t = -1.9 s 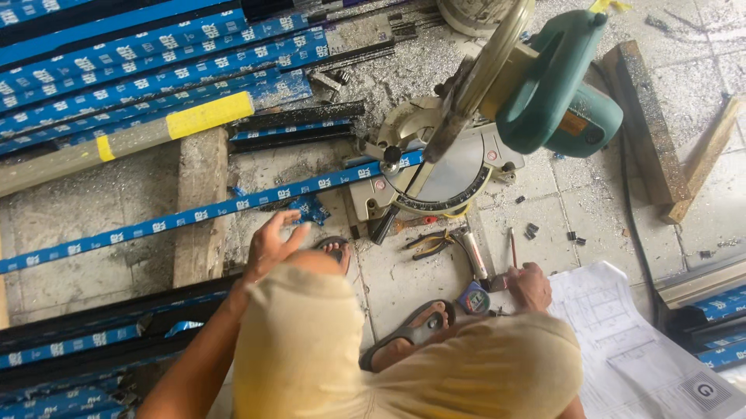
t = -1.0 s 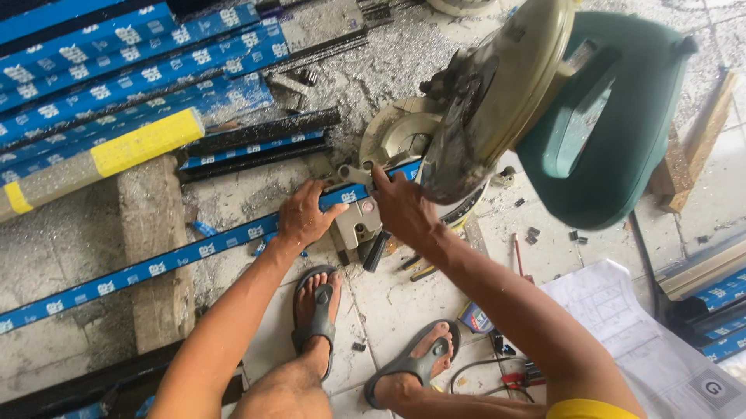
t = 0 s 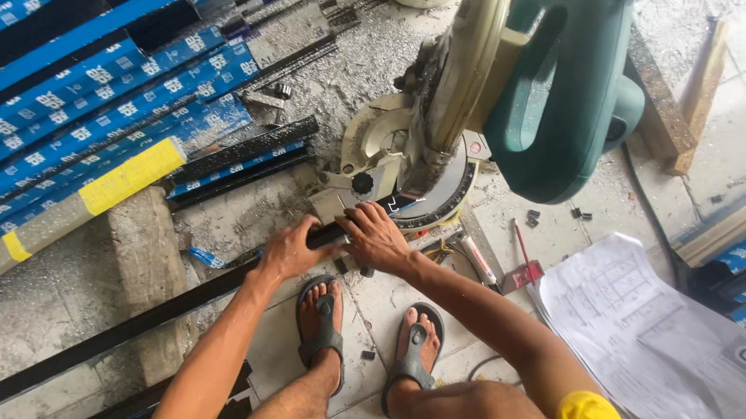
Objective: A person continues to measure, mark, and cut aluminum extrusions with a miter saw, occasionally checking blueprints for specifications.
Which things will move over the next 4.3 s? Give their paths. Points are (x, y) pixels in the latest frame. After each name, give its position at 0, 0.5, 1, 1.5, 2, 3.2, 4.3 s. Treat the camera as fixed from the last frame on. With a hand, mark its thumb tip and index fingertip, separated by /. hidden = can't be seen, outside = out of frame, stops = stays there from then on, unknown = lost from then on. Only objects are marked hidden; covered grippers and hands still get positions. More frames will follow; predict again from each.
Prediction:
long black aluminum extrusion with blue film: (210, 291) (220, 291) (246, 289) (278, 259) (301, 246) (308, 239) (308, 239)
yellow tape measure: (487, 309) (487, 309) (487, 309) (487, 309) (487, 309) (446, 315) (276, 313)
red pencil: (521, 243) (521, 243) (521, 243) (521, 243) (523, 237) hidden (554, 230)
left hand: (336, 254)/(318, 237) (318, 259)/(306, 240) (314, 271)/(301, 259) (262, 285)/(248, 271) (271, 272)/(276, 243) (406, 327)/(400, 269) (282, 301)/(280, 321)
right hand: (342, 254)/(339, 226) (336, 251)/(341, 225) (368, 244)/(366, 222) (543, 178)/(553, 161) (525, 257)/(537, 239) (442, 330)/(447, 305) (550, 205)/(534, 209)

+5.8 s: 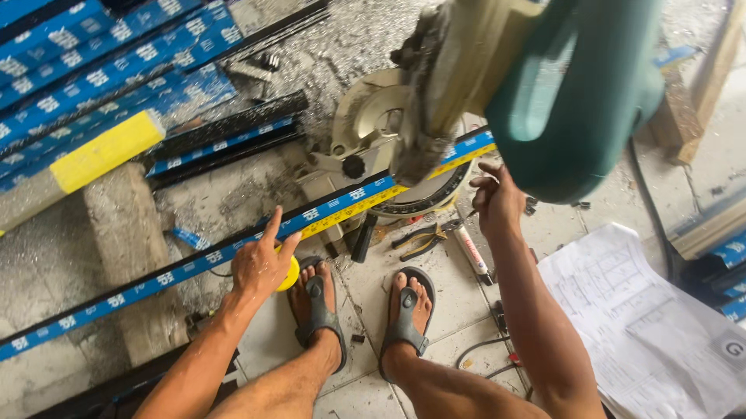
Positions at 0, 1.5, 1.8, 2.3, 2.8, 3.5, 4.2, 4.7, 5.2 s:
long black aluminum extrusion with blue film: (268, 236) (236, 245) (233, 246) (232, 246) (232, 246) (232, 247) (234, 245) (234, 247) (249, 244)
red pencil: (476, 209) (393, 196) (390, 198) (389, 198) (389, 198) (386, 198) (389, 196) (388, 196) (457, 238)
right hand: (503, 170)/(484, 170) (354, 213)/(350, 211) (354, 213)/(351, 210) (354, 213)/(351, 210) (354, 213)/(350, 211) (354, 214)/(349, 212) (356, 212)/(350, 211) (355, 212)/(350, 210) (424, 202)/(410, 199)

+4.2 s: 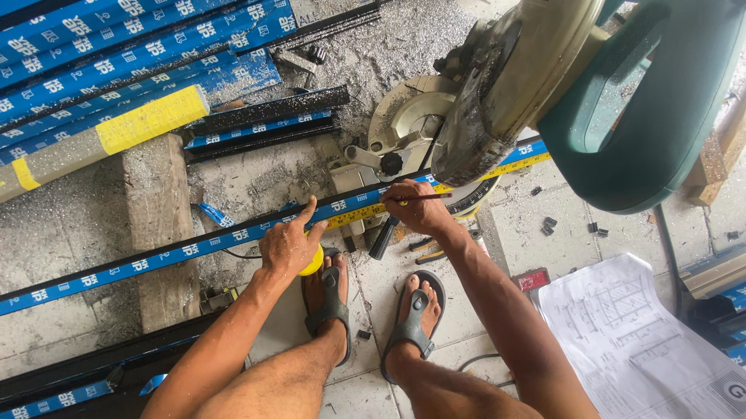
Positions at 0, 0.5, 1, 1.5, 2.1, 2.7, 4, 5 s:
long black aluminum extrusion with blue film: (268, 225) (268, 227) (281, 226) (281, 226) (281, 226) (282, 227) (272, 226) (289, 199)
yellow tape measure: (310, 261) (310, 262) (304, 268) (374, 299) (393, 296) (484, 252) (547, 243) (547, 243)
red pencil: (420, 198) (419, 197) (483, 246) (482, 275) (452, 292) hidden (559, 259) (559, 259)
left hand: (324, 228)/(314, 205) (324, 229)/(315, 206) (326, 242)/(316, 210) (408, 272)/(399, 288) (426, 273)/(414, 272) (374, 224)/(362, 210) (314, 243)/(285, 219) (367, 191)/(336, 169)
right hand: (387, 209)/(381, 207) (386, 209)/(380, 206) (457, 206)/(442, 202) (445, 255)/(436, 249) (413, 276)/(411, 271) (496, 258)/(492, 245) (571, 265)/(596, 251) (477, 148)/(506, 133)

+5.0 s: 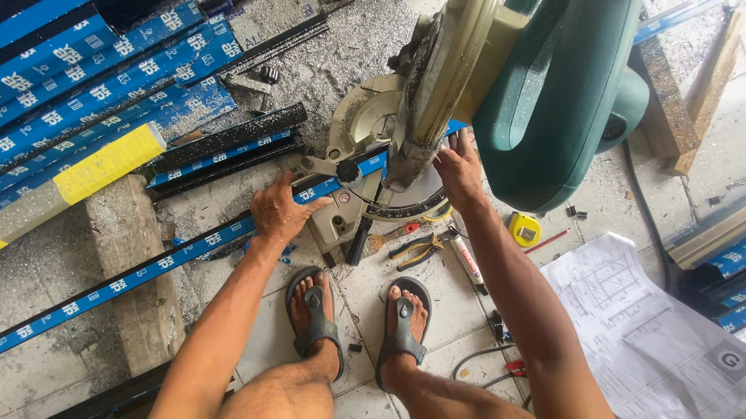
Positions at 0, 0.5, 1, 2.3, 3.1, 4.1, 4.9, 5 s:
long black aluminum extrusion with blue film: (251, 223) (224, 236) (212, 242) (205, 241) (240, 232) (207, 247) stops
miter saw with teal handle: (507, 99) (507, 99) (460, 120) (456, 148) (480, 125) (512, 85) stops
right hand: (435, 147)/(464, 127) (695, 150)/(726, 98) (465, 208)/(548, 107) (408, 249)/(457, 218) (468, 204)/(564, 122) (347, 206)/(358, 224) (346, 188)/(355, 175) (336, 181)/(359, 178)

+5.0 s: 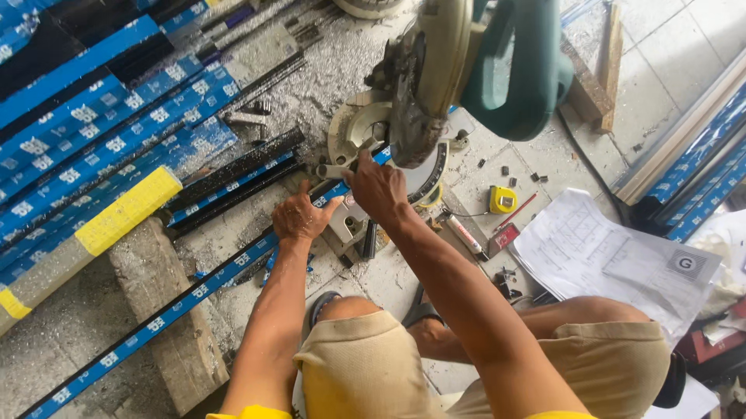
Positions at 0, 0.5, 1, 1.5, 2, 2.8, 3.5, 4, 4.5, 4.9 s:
long black aluminum extrusion with blue film: (233, 265) (245, 257) (238, 258) (238, 259) (257, 249) (267, 245) (265, 245) (258, 250) (249, 257) (239, 265)
miter saw with teal handle: (472, 76) (456, 75) (448, 106) (434, 131) (430, 134) (428, 134) (427, 137) (422, 142) (427, 145) (424, 148)
right hand: (344, 179)/(362, 174) (486, 60)/outside (466, 154)/(513, 66) (431, 208)/(474, 162) (432, 209)/(469, 166) (429, 213)/(465, 171) (421, 219)/(449, 188) (417, 225)/(440, 197) (417, 227)/(441, 201) (408, 229)/(431, 209)

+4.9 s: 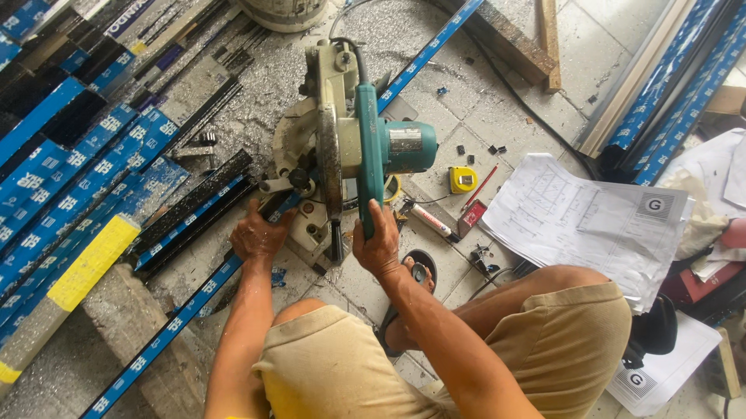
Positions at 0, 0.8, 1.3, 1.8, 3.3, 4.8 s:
long black aluminum extrusion with blue film: (204, 294) (213, 283) (230, 259) (245, 247) (172, 322) (193, 332)
short black aluminum extrusion with blue film: (425, 55) (425, 55) (425, 55) (448, 39) (537, 136) (537, 136)
miter saw with teal handle: (359, 145) (359, 64) stops
left hand: (286, 218)/(258, 213) (289, 219)/(264, 212) (238, 264)/(209, 265) (232, 268)/(213, 282) (254, 236)/(246, 257) (268, 268)/(261, 285)
right hand: (360, 227)/(372, 204) (372, 69)/outside (405, 121)/(403, 129) (357, 127)/(374, 133) (280, 194)/(297, 180) (267, 278)/(272, 255)

